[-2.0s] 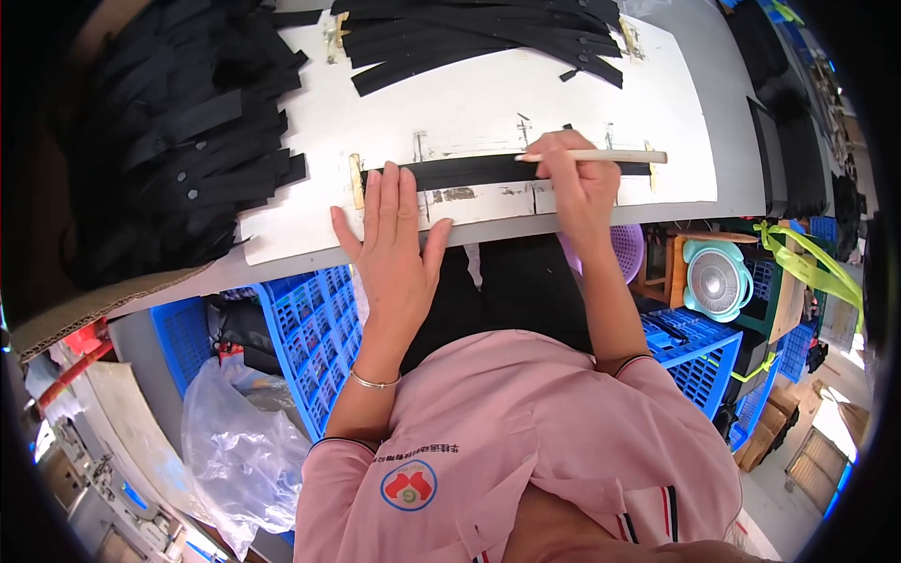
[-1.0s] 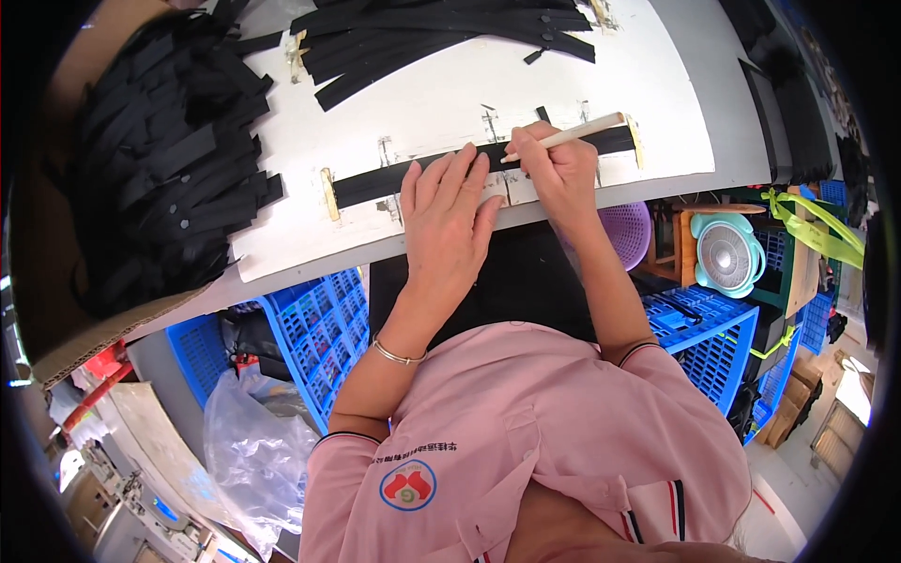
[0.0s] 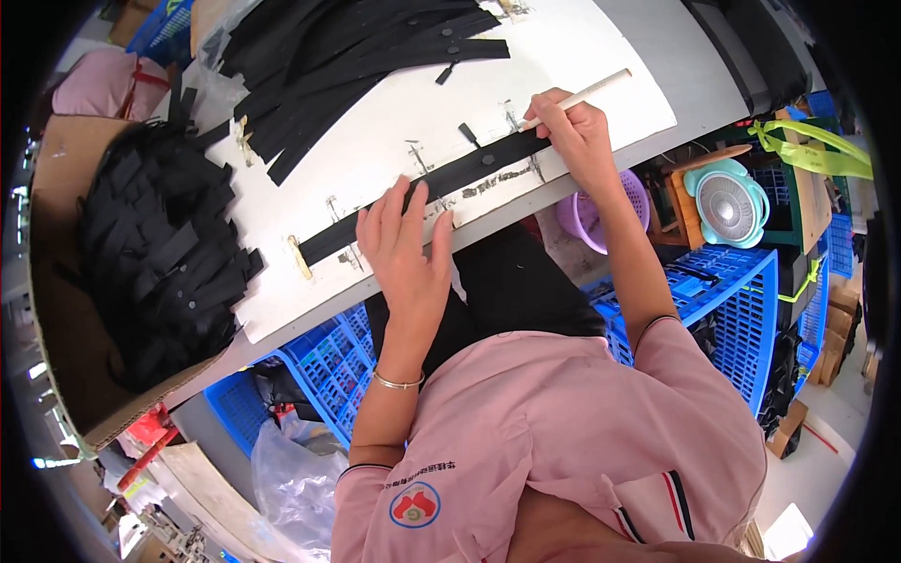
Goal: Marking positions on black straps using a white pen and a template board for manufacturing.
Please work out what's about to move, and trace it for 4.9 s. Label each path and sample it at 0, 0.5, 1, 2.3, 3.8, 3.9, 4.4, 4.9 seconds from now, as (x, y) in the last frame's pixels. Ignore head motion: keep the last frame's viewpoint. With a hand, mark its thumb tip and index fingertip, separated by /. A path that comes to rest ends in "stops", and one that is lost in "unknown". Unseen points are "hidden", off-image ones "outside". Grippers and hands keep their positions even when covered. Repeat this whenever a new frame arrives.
white pen: (576, 99) (559, 107) (552, 110) (590, 102) (504, 215) (534, 197) (592, 171) (401, 177)
black zipper strap: (429, 186) (426, 192) (419, 194) (406, 127) stops
black zipper strap: hidden hidden hidden hidden (370, 215) (390, 200) (432, 180) (429, 182)
left hand: (446, 218)/(426, 185) (503, 166)/(502, 148) (498, 163)/(497, 146) (211, 235)/(189, 248) (429, 202)/(404, 166) (423, 217)/(394, 177) (378, 265)/(331, 236) (381, 261)/(336, 232)
right hand: (536, 102)/(527, 121) (522, 110)/(520, 122) (519, 124)/(523, 141) (555, 99)/(545, 113) (486, 191)/(478, 157) (513, 181)/(510, 144) (571, 150)/(568, 121) (360, 194)/(355, 196)

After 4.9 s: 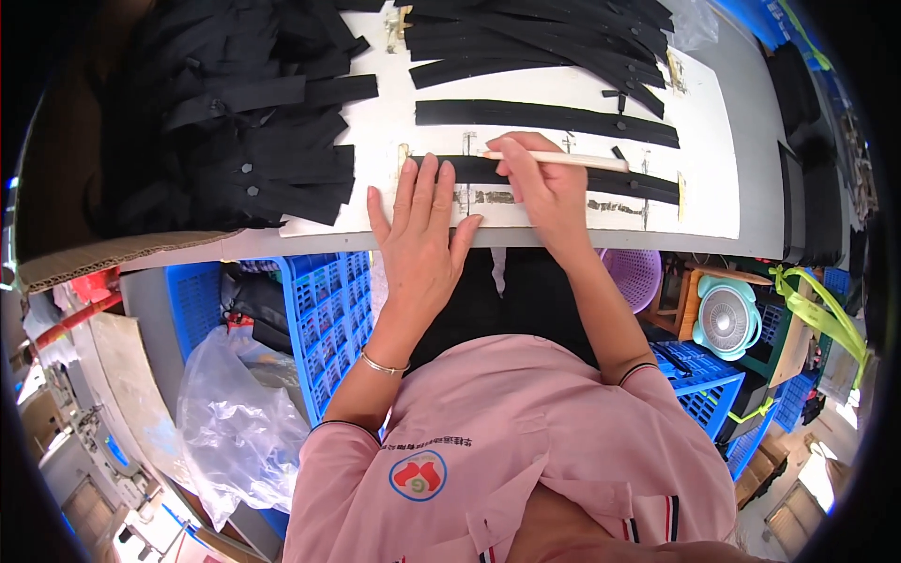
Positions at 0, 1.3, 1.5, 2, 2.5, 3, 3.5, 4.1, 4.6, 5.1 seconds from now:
white pen: (553, 158) (630, 175) (631, 170) (625, 171) (620, 172) (693, 188) (683, 178) (679, 180) (696, 194) (697, 192)
black zipper strap: (555, 175) (545, 175) (545, 174) (545, 172) (547, 173) (550, 173) (562, 176) (563, 175) (554, 169) (558, 104)
right hand: (510, 148)/(494, 146) (585, 157)/(568, 165) (599, 151)/(580, 160) (587, 152)/(573, 158) (585, 162)/(572, 175) (662, 169)/(641, 177) (657, 163)/(640, 171) (655, 170)/(642, 183) (671, 181)/(655, 190) (673, 174)/(657, 180)

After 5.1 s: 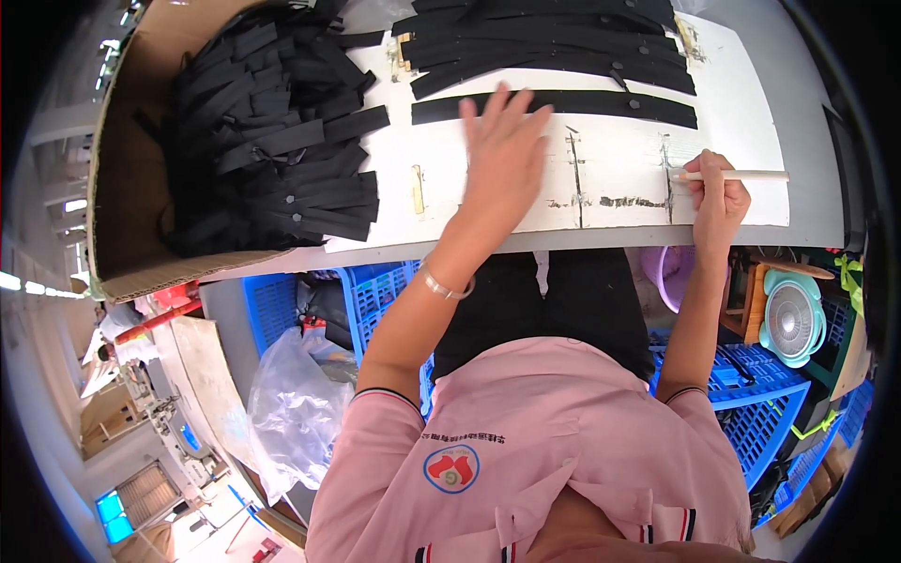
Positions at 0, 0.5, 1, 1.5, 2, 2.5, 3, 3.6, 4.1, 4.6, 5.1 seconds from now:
white pen: (732, 175) (730, 173) (657, 229) (691, 230) (661, 236) (634, 191) (652, 236) (671, 239) (687, 238) (692, 238) (699, 231)
black zipper strap: hidden hidden (492, 181) (547, 168) (543, 162) (534, 140) (551, 180) (561, 183) (561, 179) (564, 181) (582, 173)
black zipper strap: hidden hidden (479, 179) (533, 160) (531, 151) (526, 112) (535, 112) (535, 129) stops
left hand: (534, 143)/(548, 113) (341, 189)/(337, 177) (596, 197)/(592, 157) (541, 215)/(527, 163) (527, 163)/(523, 144) (517, 108)/(512, 107) (505, 122)/(501, 116) (532, 220)/(529, 189) (504, 217)/(483, 179) (502, 230)/(461, 181) unknown
right hand: (703, 157)/(687, 166) (699, 152)/(685, 163) (635, 183)/(645, 151) (680, 202)/(693, 173) (652, 203)/(659, 183) (614, 178)/(622, 148) (629, 218)/(644, 191) (656, 214)/(673, 185) (676, 206)/(690, 179) (683, 205)/(693, 178) (689, 203)/(698, 177)

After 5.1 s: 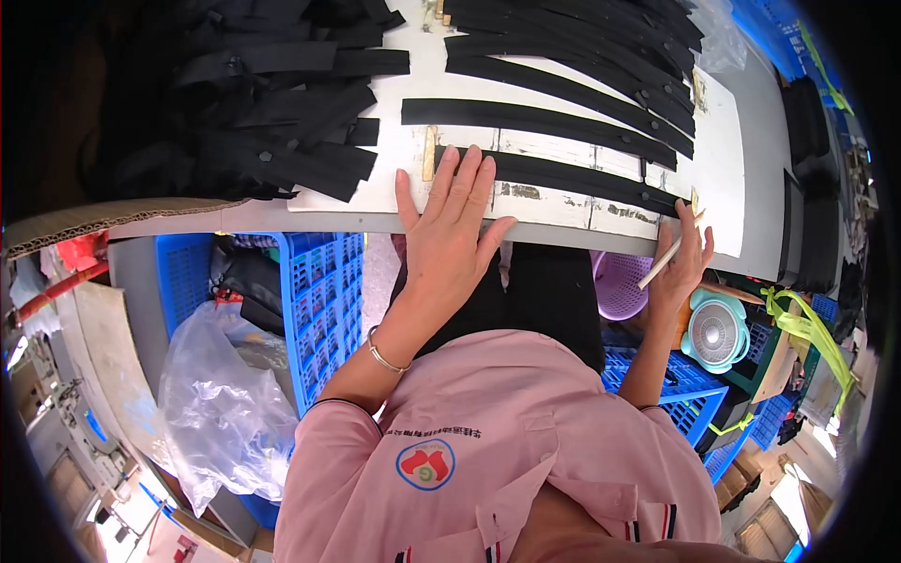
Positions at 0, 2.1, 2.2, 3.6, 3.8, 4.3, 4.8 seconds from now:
white pen: (672, 249) (650, 191) (650, 191) (675, 212) (711, 214) (690, 206) (692, 207)
right hand: (665, 224)/(681, 204) (621, 167)/(604, 171) (620, 167)/(604, 171) (640, 195)/(624, 204) (690, 189)/(671, 194) (671, 184)/(656, 188) (670, 190)/(657, 199)

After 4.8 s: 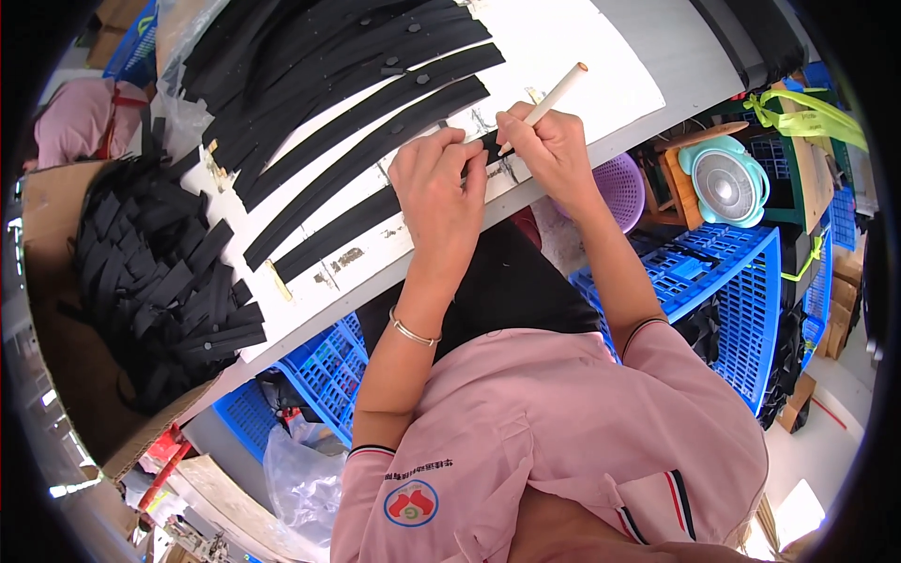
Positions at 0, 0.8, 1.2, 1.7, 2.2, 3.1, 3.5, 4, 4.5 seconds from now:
white pen: (543, 108) (508, 152) (561, 106) (527, 188) (569, 176) (370, 198) (361, 203) (361, 209) (453, 139)
black zipper strap: (398, 198) (403, 182) (385, 148) (383, 133) (376, 127) stops
black zipper strap: (359, 158) (342, 171) (378, 211) (380, 199) (404, 184) (407, 186) (404, 187) stops
left hand: (480, 159)/(475, 152) (376, 133)/(367, 117) (427, 195)/(419, 175) (452, 152)/(424, 115) (425, 234)/(385, 197) (365, 267)/(319, 246) unknown
right hand: (499, 119)/(500, 135) (468, 146)/(475, 123) (516, 87)/(507, 66) (505, 174)/(499, 148) (544, 148)/(539, 126) (329, 216)/(327, 220) (324, 225)/(330, 223) (328, 236)/(333, 234) (405, 147)/(404, 158)

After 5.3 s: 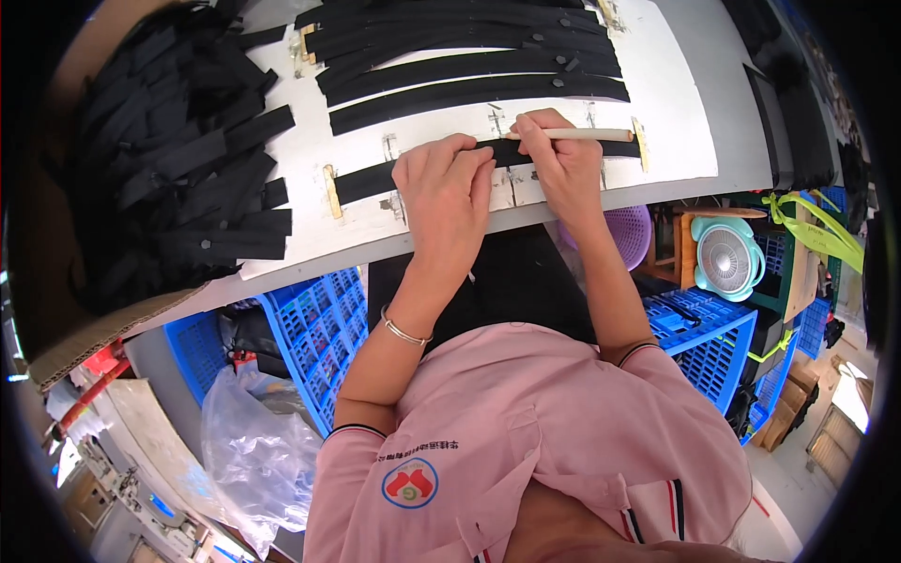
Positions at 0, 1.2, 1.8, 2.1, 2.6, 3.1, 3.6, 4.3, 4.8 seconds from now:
white pen: (569, 134) (642, 135) (636, 134) (637, 138) (655, 147) (649, 140) (609, 188) (638, 200) (531, 156)
black zipper strap: (484, 152) (483, 155) (482, 151) (474, 153) (467, 63) stops
black zipper strap: hidden hidden hidden hidden hidden hidden (403, 156) (492, 150) (486, 152)
left hand: (487, 167)/(485, 154) (570, 151)/(568, 141) (574, 151)/(573, 143) (569, 152)/(565, 110) (540, 73)/(505, 22) (261, 147)/(263, 129) (534, 164)/(531, 137) (420, 218)/(367, 179) (418, 218)/(367, 181)
right hand: (523, 122)/(516, 131) (610, 120)/(595, 127) (605, 129)/(596, 143) (610, 130)/(598, 143) (625, 130)/(611, 140) (621, 121)/(606, 132) (583, 160)/(587, 129) (625, 169)/(632, 140) (473, 141)/(453, 138)

